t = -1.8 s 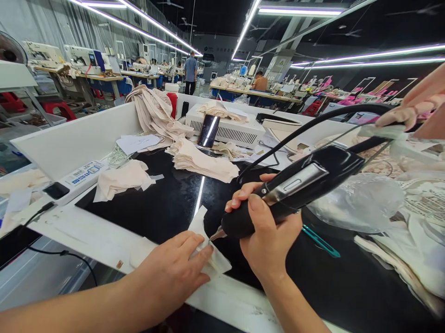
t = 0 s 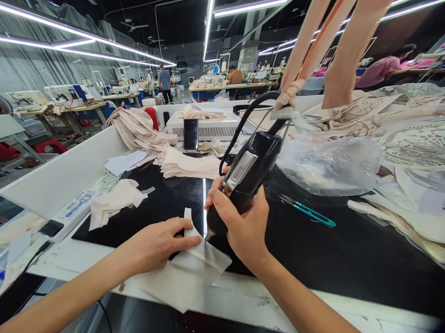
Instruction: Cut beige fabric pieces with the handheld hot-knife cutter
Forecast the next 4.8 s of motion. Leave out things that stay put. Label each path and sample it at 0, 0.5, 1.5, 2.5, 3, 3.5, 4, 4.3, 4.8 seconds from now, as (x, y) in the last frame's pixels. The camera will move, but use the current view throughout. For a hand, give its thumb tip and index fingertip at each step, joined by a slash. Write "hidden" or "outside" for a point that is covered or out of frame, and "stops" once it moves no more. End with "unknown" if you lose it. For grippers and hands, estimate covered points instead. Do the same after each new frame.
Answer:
black handheld hot-knife cutter: (246, 174) (238, 169) (226, 164) hidden hidden (287, 147) stops
beige fabric piece: (186, 270) (184, 270) (180, 268) hidden hidden (164, 274) (157, 244) (165, 221) (185, 164)
left hand: (168, 241)/(197, 241) (170, 242)/(199, 241) (174, 242)/(202, 240) (186, 226)/(203, 219) unknown
right hand: (211, 187)/(224, 180) (205, 181)/(217, 178) (195, 175)/(208, 171) unknown

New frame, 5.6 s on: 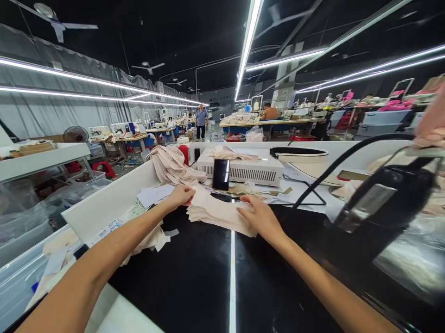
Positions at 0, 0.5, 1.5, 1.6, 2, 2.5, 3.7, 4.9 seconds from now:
beige fabric piece: (152, 240) (138, 234) (118, 258) (123, 268) (154, 297) (160, 301) (187, 280) outside
left hand: (198, 191)/(195, 193) (152, 211)/(147, 212) (156, 221)/(149, 223) (162, 228)/(156, 228) (182, 247)/(179, 249) (186, 254)/(179, 256) (159, 277)/(153, 283) outside
right hand: (240, 206)/(239, 201) (231, 221)/(228, 215) (182, 272)/(185, 259) (177, 274)/(181, 260) (179, 292)/(186, 306) (186, 312)/(199, 324) (214, 281)/(216, 276) unknown

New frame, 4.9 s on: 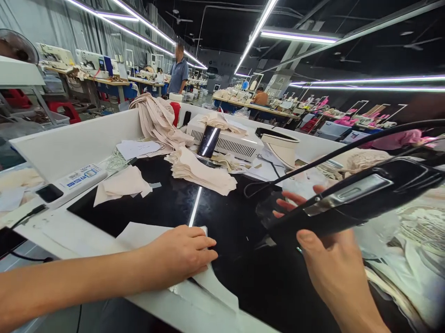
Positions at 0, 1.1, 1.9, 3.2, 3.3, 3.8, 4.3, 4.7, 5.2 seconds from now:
black handheld hot-knife cutter: hidden (279, 181) (279, 181) (285, 178) (295, 185) (310, 212) (305, 212) (304, 212) (301, 212)
beige fabric piece: (177, 262) (168, 256) (167, 257) (165, 245) (160, 239) (155, 230) stops
left hand: (209, 264)/(213, 259) (213, 258)/(208, 244) (210, 260)/(207, 244) (197, 244)/(202, 234) (191, 235)/(196, 226) (207, 270)/(210, 268) (207, 263)/(210, 261) (200, 254)/(208, 258) (202, 254)/(209, 257)

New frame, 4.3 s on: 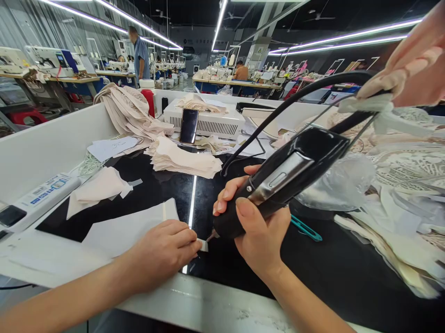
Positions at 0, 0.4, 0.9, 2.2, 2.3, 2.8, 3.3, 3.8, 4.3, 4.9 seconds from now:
black handheld hot-knife cutter: (282, 179) (281, 180) (279, 181) (293, 189) (294, 189) (289, 180) (287, 183) (293, 187) (289, 188) (298, 191)
left hand: (197, 250)/(200, 247) (190, 242)/(199, 245) (191, 242)/(200, 243) (191, 240)/(199, 242) (191, 241)/(199, 242) (191, 241)/(198, 241) (192, 241)/(199, 242) (191, 240)/(199, 241) (195, 238)/(198, 240) (187, 238)/(191, 242)
right hand: (233, 193)/(246, 179) (233, 194)/(246, 177) (234, 194)/(246, 176) (238, 205)/(250, 180) (238, 205)/(251, 180) (238, 191)/(251, 173) (234, 193)/(249, 175) (238, 201)/(251, 179) (231, 200)/(249, 180) (240, 210)/(254, 184)

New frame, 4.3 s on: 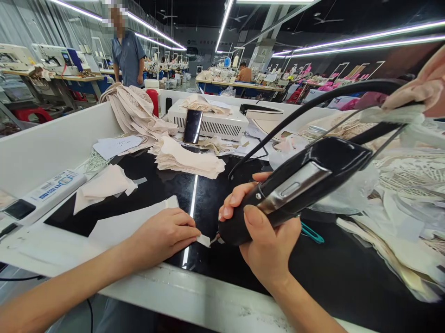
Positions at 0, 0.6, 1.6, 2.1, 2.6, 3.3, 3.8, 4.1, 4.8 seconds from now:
black handheld hot-knife cutter: (295, 189) (305, 191) (308, 191) (309, 191) (314, 193) (297, 181) (288, 183) (281, 183) (315, 189)
beige fabric piece: (141, 224) (145, 226) (147, 225) (147, 225) (147, 230) stops
left hand: (198, 236)/(201, 239) (190, 236)/(194, 240) (191, 239)/(191, 240) (193, 235)/(195, 237) (188, 245)/(195, 250) (190, 247)/(198, 248) (193, 248)/(200, 249) (191, 249)/(199, 249) (189, 246)/(198, 249)
right hand: (238, 198)/(255, 180) (247, 209)/(260, 184) (249, 211)/(260, 185) (250, 211)/(261, 184) (256, 211)/(264, 185) (241, 197)/(253, 177) (235, 198)/(249, 178) (231, 194)/(246, 177) (251, 201)/(264, 181)

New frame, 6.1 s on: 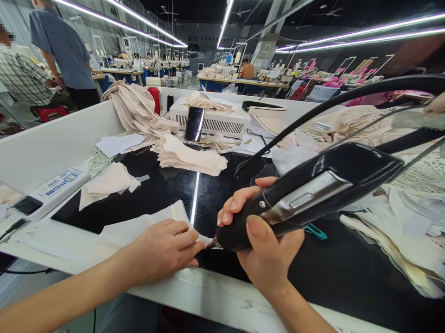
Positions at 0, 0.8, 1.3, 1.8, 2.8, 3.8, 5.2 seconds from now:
black handheld hot-knife cutter: (308, 196) (302, 193) (326, 197) (313, 179) (291, 182) (273, 175) (265, 189)
beige fabric piece: (149, 228) (149, 228) (148, 228) (168, 229) (170, 257) (166, 260) (158, 259)
left hand: (198, 260)/(204, 242) (197, 257)/(204, 242) (196, 258)/(200, 243) (176, 231)/(184, 233) (196, 253)/(213, 225) (188, 248)/(200, 232) (189, 250)/(203, 225)
right hand: (245, 211)/(259, 185) (241, 201)/(258, 183) (259, 207)/(273, 184) (261, 186)/(277, 172) (244, 189)/(253, 183) (233, 184)/(245, 176) (221, 198)/(229, 183)

